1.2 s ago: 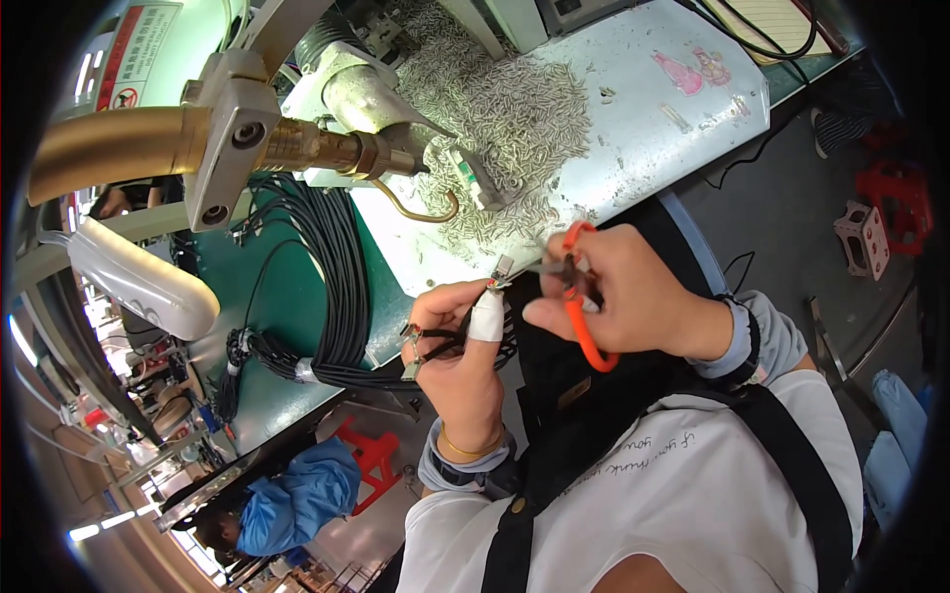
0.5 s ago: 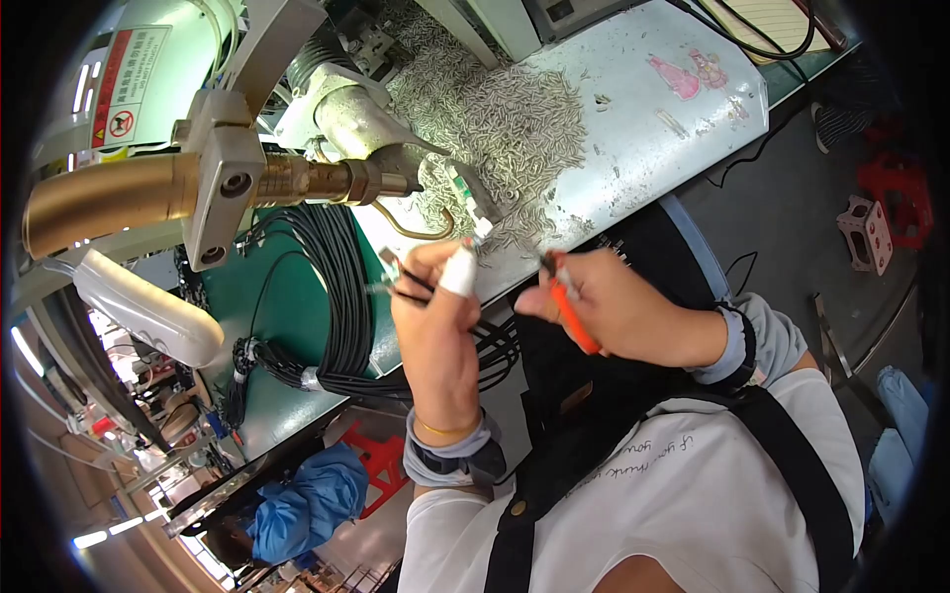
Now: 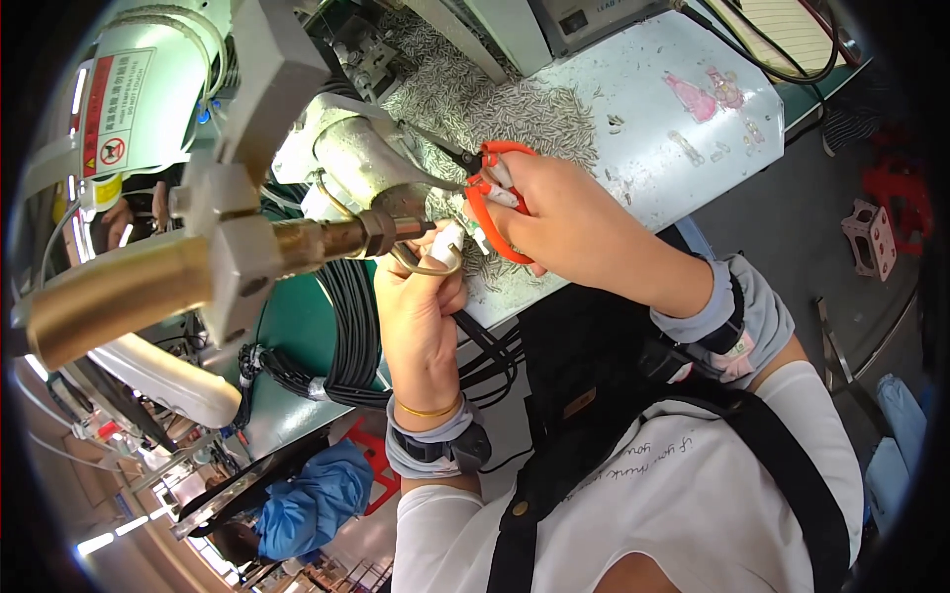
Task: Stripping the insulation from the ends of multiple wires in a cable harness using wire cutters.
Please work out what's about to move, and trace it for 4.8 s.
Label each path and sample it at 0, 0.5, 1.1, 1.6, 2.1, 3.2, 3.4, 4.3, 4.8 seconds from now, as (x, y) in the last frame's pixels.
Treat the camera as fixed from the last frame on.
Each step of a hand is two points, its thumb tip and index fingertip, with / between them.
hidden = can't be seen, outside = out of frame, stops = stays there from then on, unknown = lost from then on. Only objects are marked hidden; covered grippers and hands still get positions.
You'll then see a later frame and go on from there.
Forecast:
orange-handled scissors: (484, 181) (479, 184) (537, 328) (588, 370) (559, 354) (546, 333) (551, 331) (480, 185) (512, 218)
bunch of black cables with metal connectors: (460, 314) (459, 314) (474, 349) (468, 371) (496, 372) (466, 370) (461, 351) (456, 310) (437, 303)
left hand: (446, 244)/(448, 231) (445, 245)/(441, 243) (488, 321)/(494, 307) (500, 343)/(483, 341) (508, 344)/(496, 330) (493, 342)/(475, 332) (487, 319)/(472, 308) (442, 242)/(444, 230) (454, 280)/(453, 262)
right hand: (487, 206)/(508, 205) (485, 210)/(507, 204) (534, 292)/(526, 275) (537, 332)/(532, 314) (528, 327)/(532, 318) (529, 363)/(568, 338) (530, 354)/(561, 344) (484, 209)/(504, 209) (498, 241)/(513, 245)

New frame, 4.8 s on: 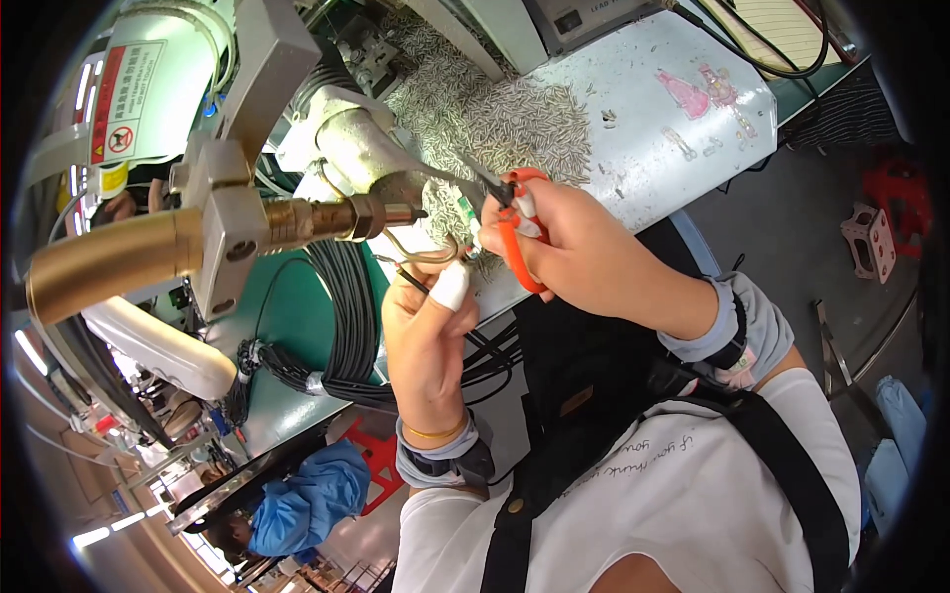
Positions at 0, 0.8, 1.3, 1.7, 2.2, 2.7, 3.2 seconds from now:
orange-handled scissors: (508, 211) (546, 341) (584, 348) (597, 331) (572, 299) (543, 321) (507, 184)
bunch of black cables with metal connectors: (433, 294) (497, 352) (499, 347) (500, 358) (483, 355) (475, 350) (457, 291)
left hand: (450, 271)/(450, 253) (518, 326)/(523, 308) (509, 340)/(495, 300) (510, 356)/(490, 323) (505, 334)/(483, 318) (490, 332)/(473, 320) (445, 231)/(446, 222)
right hand: (493, 232)/(508, 237) (525, 317)/(525, 302) (538, 296)/(526, 284) (547, 331)/(533, 319) (525, 317)/(532, 308) (525, 350)/(561, 325) (500, 208)/(516, 218)

